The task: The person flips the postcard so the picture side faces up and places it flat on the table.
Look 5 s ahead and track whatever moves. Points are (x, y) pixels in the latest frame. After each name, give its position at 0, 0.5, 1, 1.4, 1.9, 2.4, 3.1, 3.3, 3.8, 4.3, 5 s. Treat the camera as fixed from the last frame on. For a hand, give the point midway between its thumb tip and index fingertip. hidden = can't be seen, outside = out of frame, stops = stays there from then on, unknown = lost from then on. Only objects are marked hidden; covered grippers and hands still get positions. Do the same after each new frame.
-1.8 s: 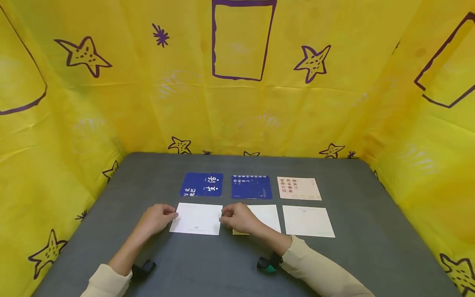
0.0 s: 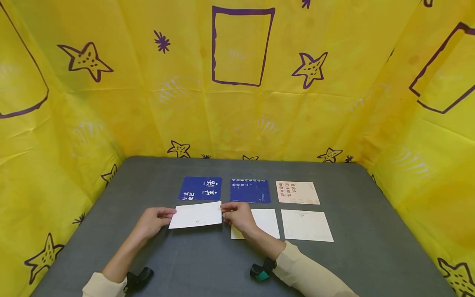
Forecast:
pale pink postcard with red lettering: (196, 215) (197, 212) (196, 210) (196, 208) (198, 208) (197, 210) (198, 211) (199, 213) (197, 218) (197, 222) (194, 226)
right hand: (218, 214) (218, 211) (219, 209) (218, 208) (217, 207) (219, 208) (219, 209) (218, 209) (218, 214) (218, 220) (216, 226)

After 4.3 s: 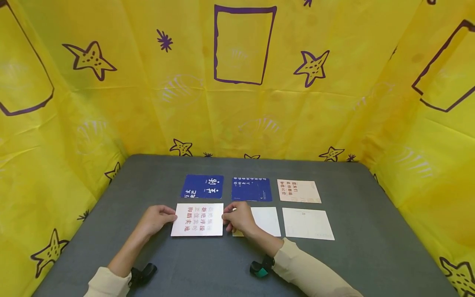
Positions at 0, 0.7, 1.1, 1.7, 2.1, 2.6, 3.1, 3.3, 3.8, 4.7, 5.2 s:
white postcard with dark green lettering: (256, 222) (256, 222) (256, 222) (256, 222) (256, 222) (256, 222) (256, 223) (255, 223) (255, 221) (254, 212) (252, 209)
left hand: (171, 219) (169, 219) (184, 216) (219, 215) (227, 218) (232, 221) (232, 223) (230, 223) (226, 223) (228, 211) (226, 208)
right hand: (219, 218) (218, 223) (228, 221) (262, 221) (273, 223) (271, 224) (272, 225) (274, 225) (277, 223) (276, 217) (275, 211)

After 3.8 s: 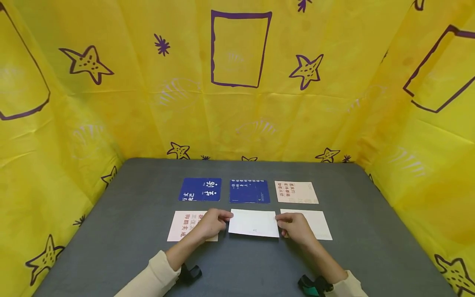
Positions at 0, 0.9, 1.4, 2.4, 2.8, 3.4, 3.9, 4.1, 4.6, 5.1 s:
white postcard with dark green lettering: (254, 223) (253, 213) (251, 211) (252, 210) (252, 212) (252, 213) (251, 217) (251, 218) (250, 222) (249, 224)
left hand: (225, 225) (226, 213) (225, 210) (226, 209) (226, 210) (225, 212) (225, 216) (224, 219) (224, 225) (225, 225)
right hand: (275, 224) (275, 218) (273, 212) (275, 209) (273, 209) (274, 212) (272, 216) (271, 217) (270, 222) (274, 223)

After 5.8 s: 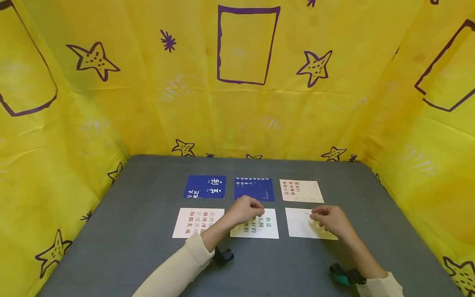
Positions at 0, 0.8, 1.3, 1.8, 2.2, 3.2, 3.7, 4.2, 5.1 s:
left hand: (263, 214) (287, 229) (292, 228) (296, 226) (294, 222) (290, 229) (287, 225) (289, 221) (289, 212)
right hand: (309, 217) (332, 222) stops

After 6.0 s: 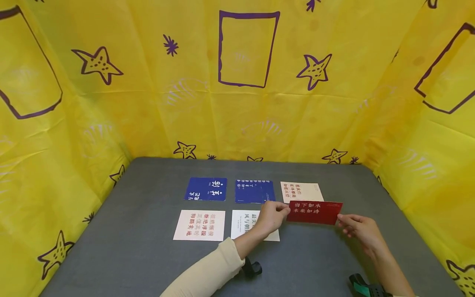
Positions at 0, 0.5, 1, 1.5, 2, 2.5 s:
red postcard with white back: (313, 212) (313, 215) (312, 217) (311, 218) (311, 221) (311, 224)
left hand: (289, 210) (288, 213) (286, 212) (286, 213) (286, 220) (285, 223)
right hand: (336, 220) (334, 221) (333, 222) (332, 224) (333, 227) (334, 230)

